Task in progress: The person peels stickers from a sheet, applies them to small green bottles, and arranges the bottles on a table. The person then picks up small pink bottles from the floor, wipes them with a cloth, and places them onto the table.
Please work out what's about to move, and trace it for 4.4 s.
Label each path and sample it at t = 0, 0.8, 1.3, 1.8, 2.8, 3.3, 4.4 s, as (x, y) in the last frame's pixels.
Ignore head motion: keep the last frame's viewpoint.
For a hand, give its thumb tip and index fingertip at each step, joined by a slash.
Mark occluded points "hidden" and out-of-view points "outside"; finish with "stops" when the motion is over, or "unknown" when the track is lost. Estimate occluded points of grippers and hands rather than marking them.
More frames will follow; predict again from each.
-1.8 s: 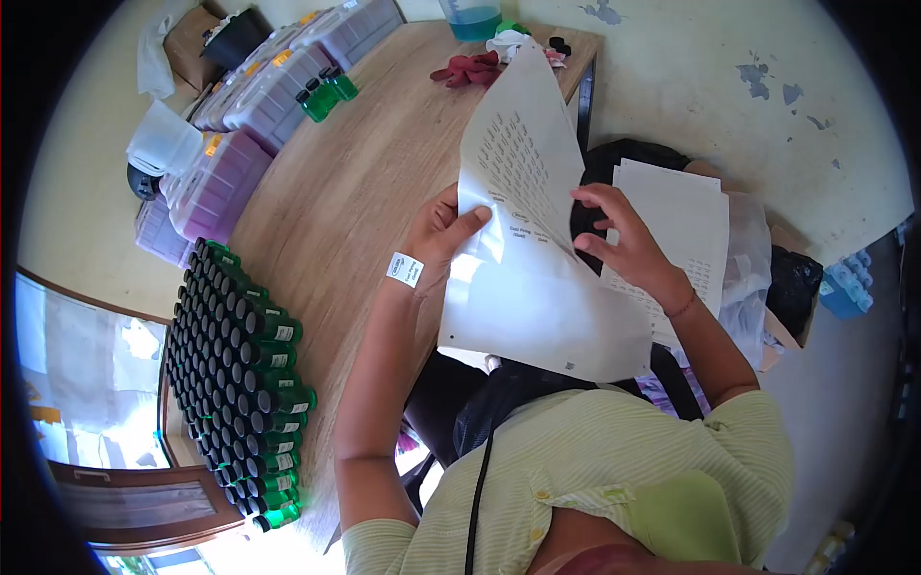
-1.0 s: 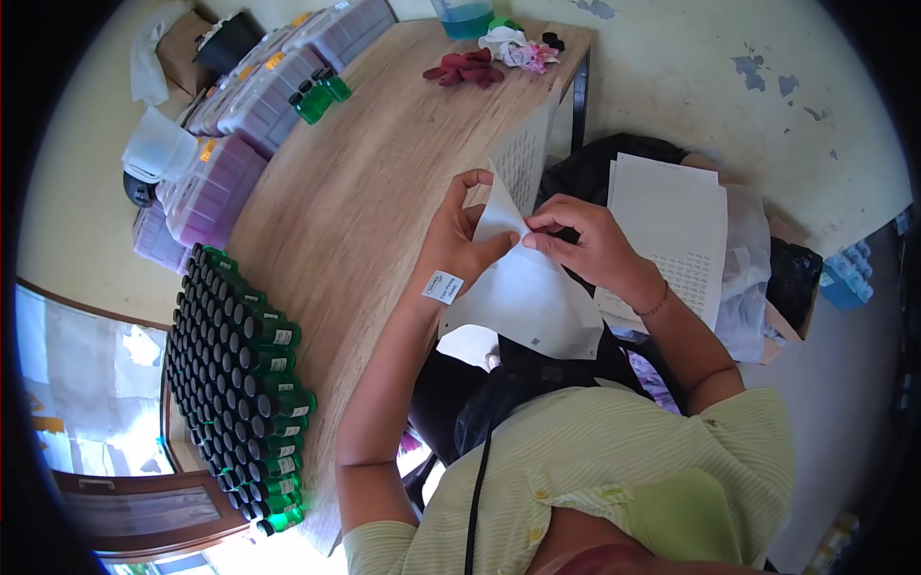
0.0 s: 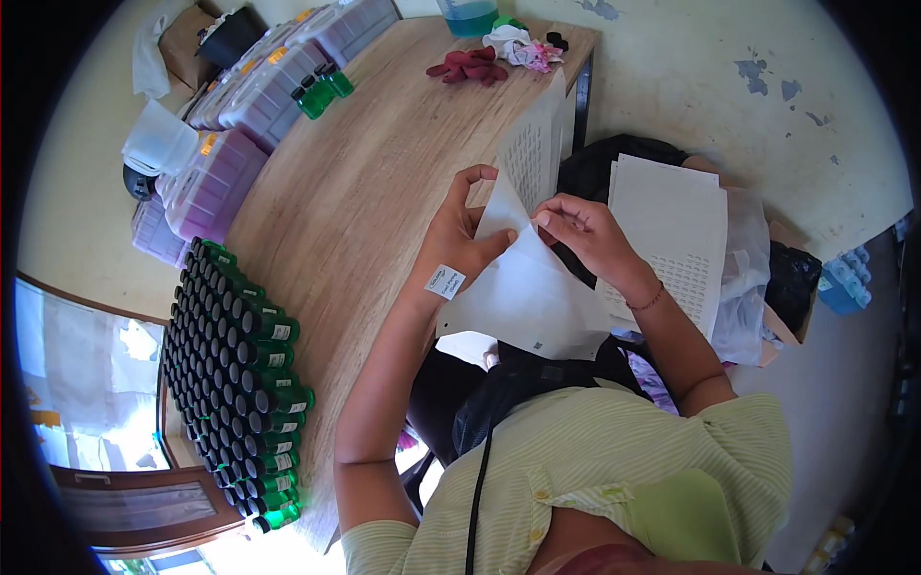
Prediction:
white sticker sheet: (527, 252) (525, 272) (536, 232) (572, 176) (563, 182) (533, 168) (539, 267)
small white printed sticker: (445, 282) (446, 284) (412, 270) (400, 267) (437, 271) (458, 289) (452, 281)
small white printed sticker: (535, 221) (438, 231) (414, 221) (389, 219) (403, 229) (438, 250) (432, 231)
left hand: (513, 236)/(494, 175) (491, 247)/(498, 212) (501, 228)/(503, 179) (469, 204)/(472, 169) (485, 189)/(464, 170) (512, 217)/(507, 195) (511, 215)/(489, 181)
right hand: (541, 218)/(535, 222) (463, 256)/(462, 249) (610, 239)/(612, 222) (698, 187)/(704, 156) (729, 144)/(740, 124) (514, 184)/(501, 162) (530, 219)/(528, 198)

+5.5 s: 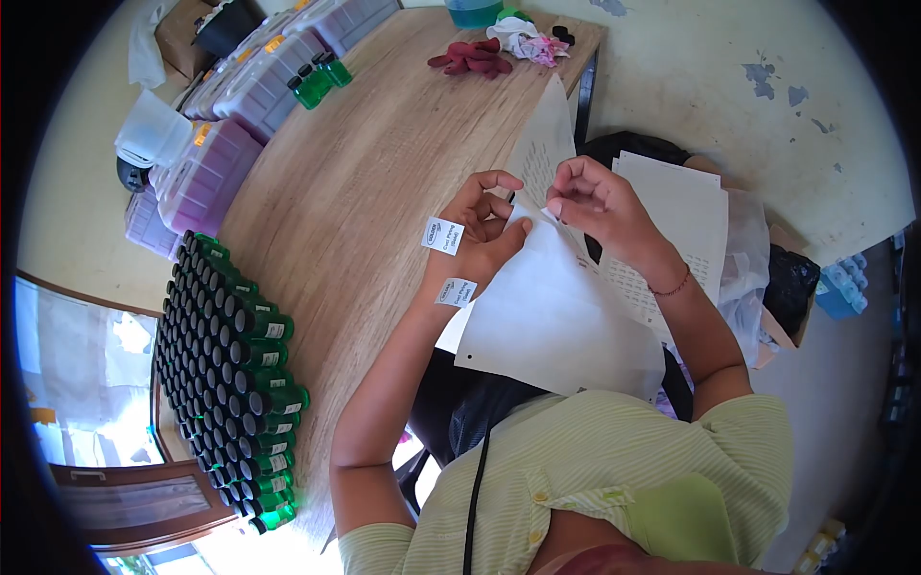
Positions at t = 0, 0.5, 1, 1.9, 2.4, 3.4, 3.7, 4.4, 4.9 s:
white sticker sheet: (550, 273) (653, 215) (713, 225) (641, 268) stops
small green bottle with black cap: (337, 70) (337, 70) (337, 70) (337, 70) (337, 70) (337, 70) (336, 74) (331, 188) (323, 237)
small white printed sticker: (456, 292) (644, 202) (658, 207) (593, 214) (570, 181) (381, 192) (389, 190) (322, 278) (320, 336)
small white printed sticker: (442, 236) (650, 146) (649, 175) (594, 201) (570, 163) (357, 171) (364, 175) (305, 252) (300, 303)
small white printed sticker: (551, 213) (772, 146) (777, 177) (663, 198) (627, 156) (316, 26) (312, 39) (335, 148) (332, 235)
left hand: (527, 227)/(516, 185) (698, 176)/(713, 150) (689, 185)/(689, 162) (627, 189)/(635, 204) (611, 144)/(622, 157) (372, 126)/(369, 116) (376, 128)/(352, 127) (301, 201)/(319, 181) (290, 261)/(306, 229)
right hand: (553, 206)/(557, 187) (793, 159)/(792, 135) (789, 183)/(789, 170) (671, 193)/(670, 185) (637, 160)/(635, 151) (324, 62)/(325, 26) (319, 70)/(313, 36) (335, 154)/(335, 144) (325, 248)/(334, 235)

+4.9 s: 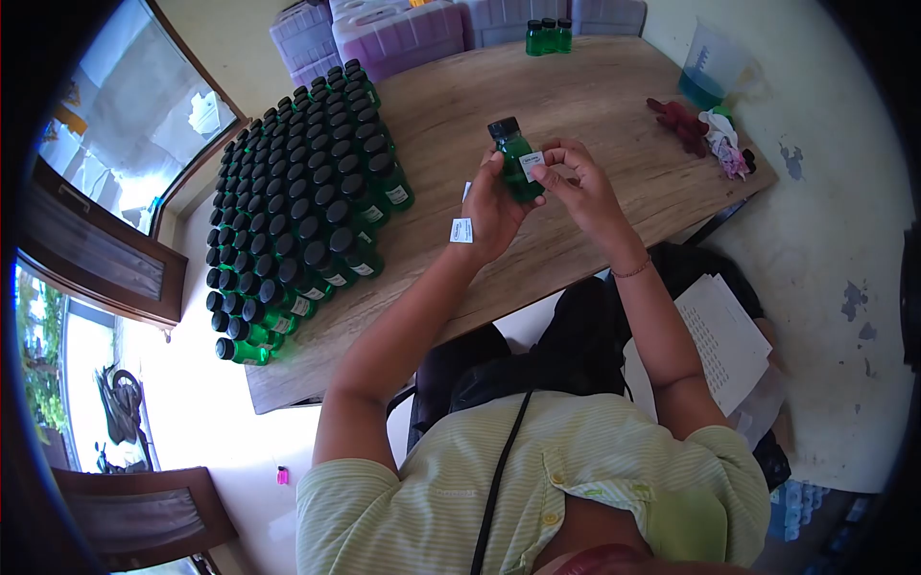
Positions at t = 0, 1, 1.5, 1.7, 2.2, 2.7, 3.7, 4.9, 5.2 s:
small green bottle with black cap: (517, 160) (426, 200) (376, 217) stops
small green bottle with black cap: (534, 37) (534, 37) (534, 37) (534, 37) (534, 37) (523, 53) (447, 199) (416, 178) (399, 196)
small white printed sticker: (460, 230) (400, 355) (407, 338) (414, 321) (443, 296) (442, 292) (391, 271) (433, 286) (433, 287)
small white printed sticker: (466, 191) (389, 308) (414, 287) (428, 274) (523, 16) (509, 18) (470, 208) (418, 199) (405, 217)
small white printed sticker: (532, 165) (431, 219) (385, 234) stops
left hand: (492, 154)/(520, 143) (423, 258)/(396, 215) (448, 273)/(451, 260) (456, 258)/(459, 246) (495, 244)/(499, 223) (489, 236)/(487, 199) (417, 185)/(448, 171) (495, 240)/(499, 234) (494, 240)/(499, 234)
right hand: (536, 171)/(539, 167) (414, 209)/(416, 172) (370, 223)/(371, 187) (407, 257)/(403, 230) (525, 40)/(527, 12) (515, 43)/(509, 12) (464, 197)/(468, 191) (412, 183)/(411, 153) (399, 202)/(398, 172)

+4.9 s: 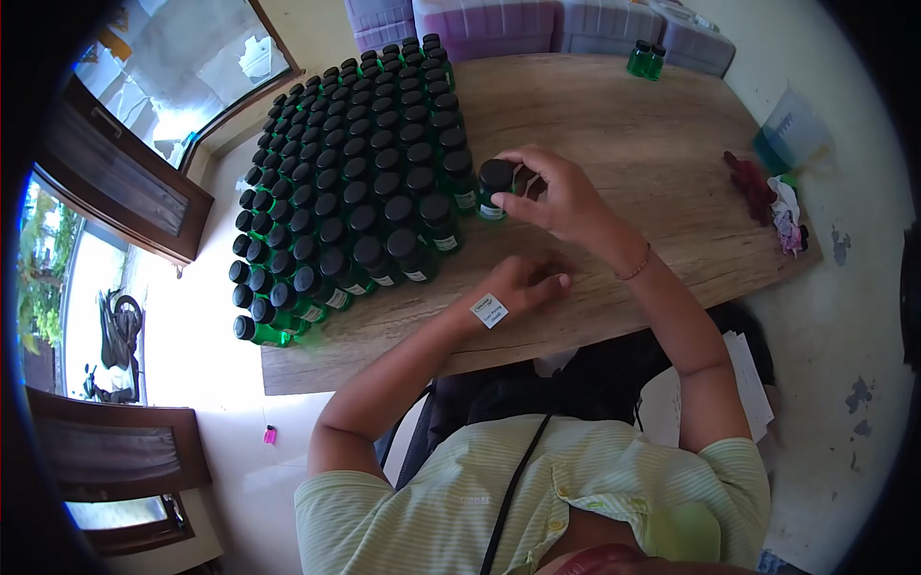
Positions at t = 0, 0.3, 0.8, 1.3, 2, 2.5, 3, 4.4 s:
small green bottle with black cap: (495, 190) (471, 204) stops
small green bottle with black cap: (639, 59) (639, 59) (639, 59) (637, 60) (594, 161) (506, 276) (503, 287) (443, 254)
small white printed sticker: (489, 309) (490, 313) (591, 121) (635, 26) (600, 103) (571, 264) (521, 297) (451, 275)
small white printed sticker: (491, 211) (472, 227) stops
left hand: (566, 278)/(567, 268) (566, 279)/(568, 270) (560, 278)/(562, 270) (565, 279)/(570, 257) (567, 247)/(539, 194) (477, 260)/(511, 250) (476, 288)/(500, 260) (517, 358)/(517, 331)
right hand: (499, 202)/(500, 164) (479, 219)/(481, 182) (517, 300)/(514, 290) (634, 49)/(633, 20) (600, 154)/(599, 94) (568, 290)/(565, 259) (514, 317)/(518, 288) (723, 261)/(730, 239)

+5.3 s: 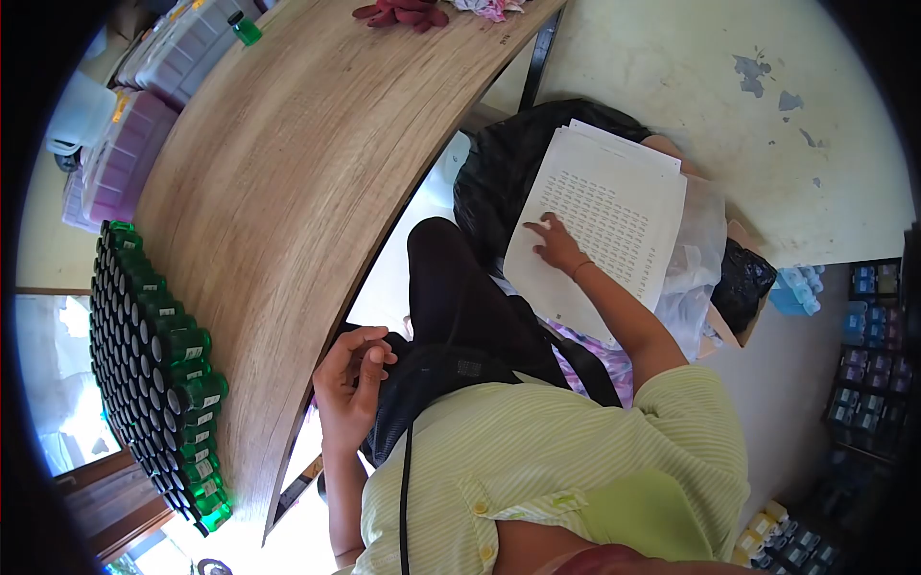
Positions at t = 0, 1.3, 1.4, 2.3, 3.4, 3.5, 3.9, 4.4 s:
white sticker sheet: (597, 230) (558, 263) (548, 250) (540, 251) (543, 260) stops
left hand: (378, 346)/(382, 333) (551, 256)/(552, 243) (538, 254)/(544, 242) (527, 250)/(533, 249) (524, 259)/(538, 256) stops
right hand: (538, 246)/(530, 232) (535, 225)/(523, 210) (561, 198)/(555, 181) (556, 250)/(554, 241) (561, 247)/(557, 246) (563, 247)/(560, 245) (564, 245)/(560, 248) (572, 247)/(571, 244)

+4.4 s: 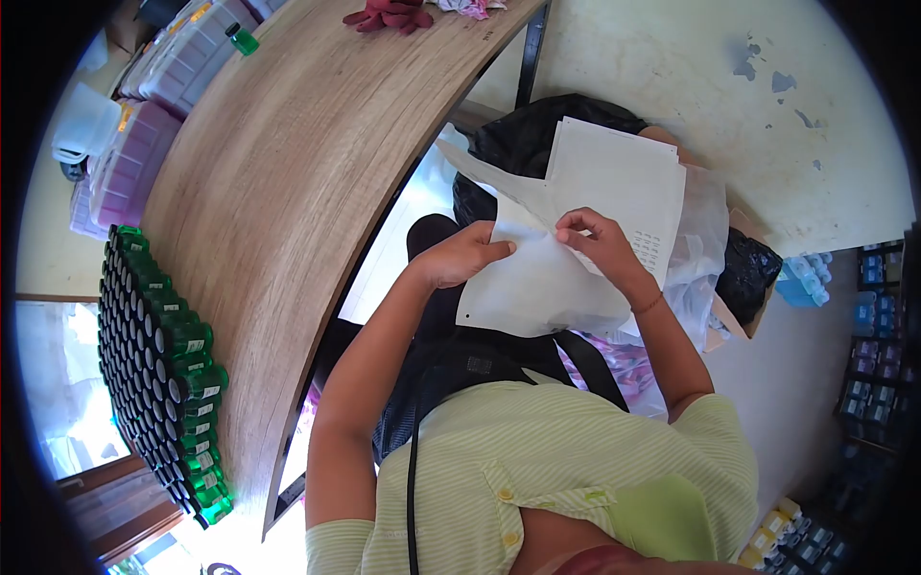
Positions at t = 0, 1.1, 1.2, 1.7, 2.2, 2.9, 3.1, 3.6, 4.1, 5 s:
white sticker sheet: (537, 249) (549, 238) (548, 225) (603, 184) (550, 205) stops
small green bottle with black cap: (242, 39) (242, 39) (242, 39) (242, 39) (242, 39) (242, 39) (242, 39) (243, 41) (189, 186) (203, 293)
small white printed sticker: (555, 234) (619, 241) (632, 237) (688, 215) (607, 120) (255, 191) (210, 171) (204, 26) (127, 168) (185, 335)
left hand: (514, 247)/(531, 244) (534, 248)/(551, 238) (537, 240)/(554, 230) (539, 216)/(544, 186) (495, 160)/(501, 135) (230, 247)/(250, 203) (218, 258)/(222, 220) (258, 265)/(229, 222) (198, 259)/(142, 250) (163, 343)/(180, 298)
right hand: (562, 233)/(561, 231) (628, 247)/(612, 253) (642, 237)/(630, 239) (698, 220)/(689, 223) (622, 121)/(616, 120) (252, 197)/(258, 187) (209, 159)/(216, 152) (223, 39)/(206, 22) (158, 191)/(132, 155) (185, 341)/(185, 313)

